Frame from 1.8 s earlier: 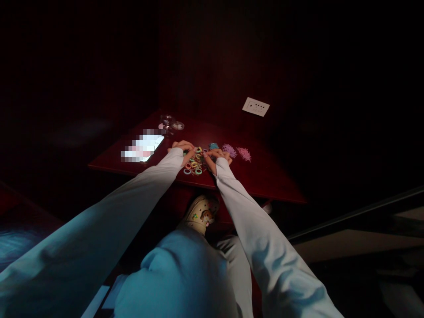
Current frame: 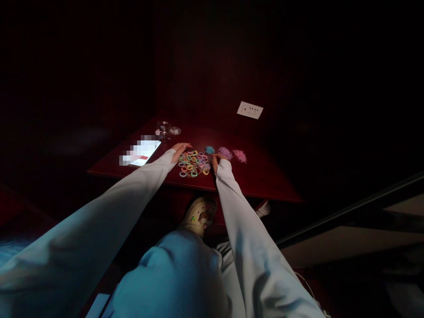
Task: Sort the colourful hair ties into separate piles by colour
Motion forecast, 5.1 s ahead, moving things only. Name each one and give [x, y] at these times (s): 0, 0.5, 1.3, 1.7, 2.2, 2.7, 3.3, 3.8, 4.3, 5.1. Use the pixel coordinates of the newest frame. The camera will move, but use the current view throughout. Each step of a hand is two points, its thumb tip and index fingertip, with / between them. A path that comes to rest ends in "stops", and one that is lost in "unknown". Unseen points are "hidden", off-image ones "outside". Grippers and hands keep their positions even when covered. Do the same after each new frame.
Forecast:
left hand: [186, 142]/[192, 148] [188, 140]/[195, 148] [187, 164]/[186, 162] [186, 160]/[186, 159] [177, 154]/[182, 150] [185, 160]/[188, 157] [182, 156]/[185, 154] [185, 154]/[186, 152] [190, 155]/[192, 153] [198, 165]/[200, 164]
right hand: [212, 156]/[209, 156] [203, 154]/[198, 155] [202, 160]/[202, 162] [204, 155]/[205, 159] [191, 158]/[193, 156] [199, 154]/[200, 159] [214, 163]/[212, 161] [202, 159]/[201, 158] [198, 157]/[198, 157] [209, 157]/[208, 157]

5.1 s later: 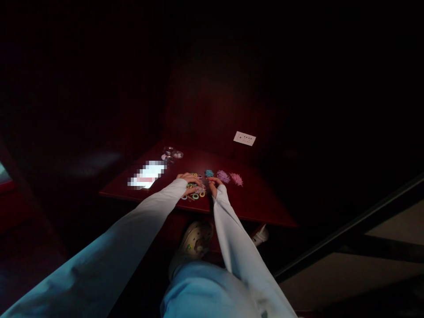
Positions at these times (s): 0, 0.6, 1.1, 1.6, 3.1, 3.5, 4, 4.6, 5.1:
left hand: [198, 186]/[199, 185] [190, 178]/[191, 175] [189, 173]/[192, 173] [196, 188]/[199, 176] [193, 186]/[195, 184] [191, 182]/[194, 181] [192, 180]/[194, 181] [191, 180]/[194, 181] [196, 182]/[195, 182]
right hand: [208, 180]/[207, 180] [197, 184]/[199, 184] unknown

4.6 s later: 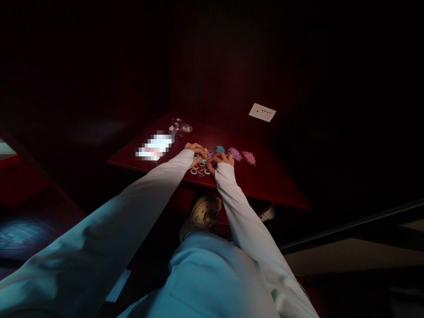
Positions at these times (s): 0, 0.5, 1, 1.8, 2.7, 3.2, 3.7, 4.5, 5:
thin purple hair tie: hidden hidden hidden [212, 158] [234, 151] hidden hidden hidden hidden
left hand: [201, 157]/[204, 159] [207, 159]/[205, 160] [207, 156]/[205, 159] [207, 158]/[206, 160] [203, 155]/[206, 154] [194, 154]/[198, 152] [196, 153]/[198, 152] [202, 157]/[202, 154] [201, 152]/[201, 151]
right hand: [206, 162]/[207, 164] [210, 160]/[209, 161] [214, 156]/[213, 157] [212, 154]/[211, 159] [233, 146]/[231, 151] [222, 163]/[222, 162] [223, 164]/[221, 162] [206, 159]/[206, 157] [213, 153]/[213, 157]

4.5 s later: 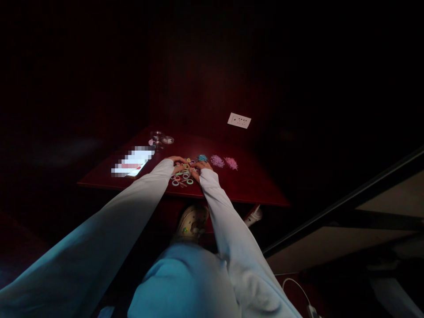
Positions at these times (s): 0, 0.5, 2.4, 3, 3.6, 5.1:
left hand: [184, 167]/[185, 164] [183, 162]/[183, 161] [186, 164]/[185, 160] [183, 162]/[185, 159] [177, 157]/[181, 157] [186, 172]/[186, 160]
right hand: [189, 169]/[189, 166] [195, 161]/[195, 166] unknown

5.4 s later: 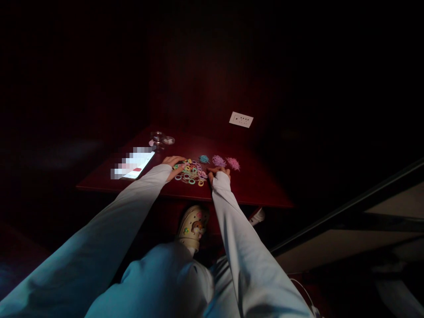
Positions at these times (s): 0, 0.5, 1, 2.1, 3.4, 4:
thin dark hair tie: hidden hidden hidden [210, 168] [239, 173] [239, 175]
left hand: [183, 164]/[186, 160] [192, 170]/[194, 163] [196, 172]/[195, 162] [195, 165]/[193, 164] [188, 156]/[187, 161] [177, 150]/[182, 156]
right hand: [210, 172]/[206, 170] [198, 171]/[199, 168] [205, 164]/[202, 162] [212, 167]/[209, 167] [238, 174]/[239, 174] [239, 174]/[239, 176]

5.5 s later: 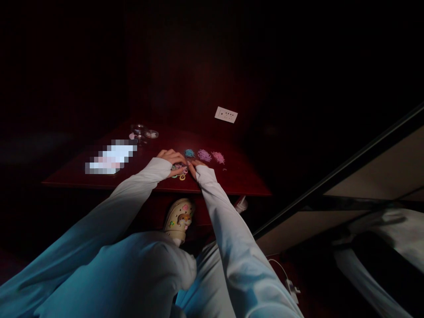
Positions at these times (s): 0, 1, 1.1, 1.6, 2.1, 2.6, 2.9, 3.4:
thin dark hair tie: [187, 161] [233, 166] [230, 166] [226, 166] hidden hidden hidden hidden
thin dark hair tie: hidden hidden hidden hidden [182, 165] [221, 162] [228, 167] hidden
left hand: [184, 167]/[185, 165] [188, 169]/[186, 169] [187, 167]/[185, 168] [181, 159]/[180, 161] [177, 158]/[176, 159] stops
right hand: [187, 164]/[186, 167] [233, 163]/[232, 172] [231, 164]/[230, 172] [223, 164]/[224, 168] [183, 167]/[184, 167] [219, 161]/[219, 164] [228, 165]/[229, 170] [232, 163]/[229, 169]

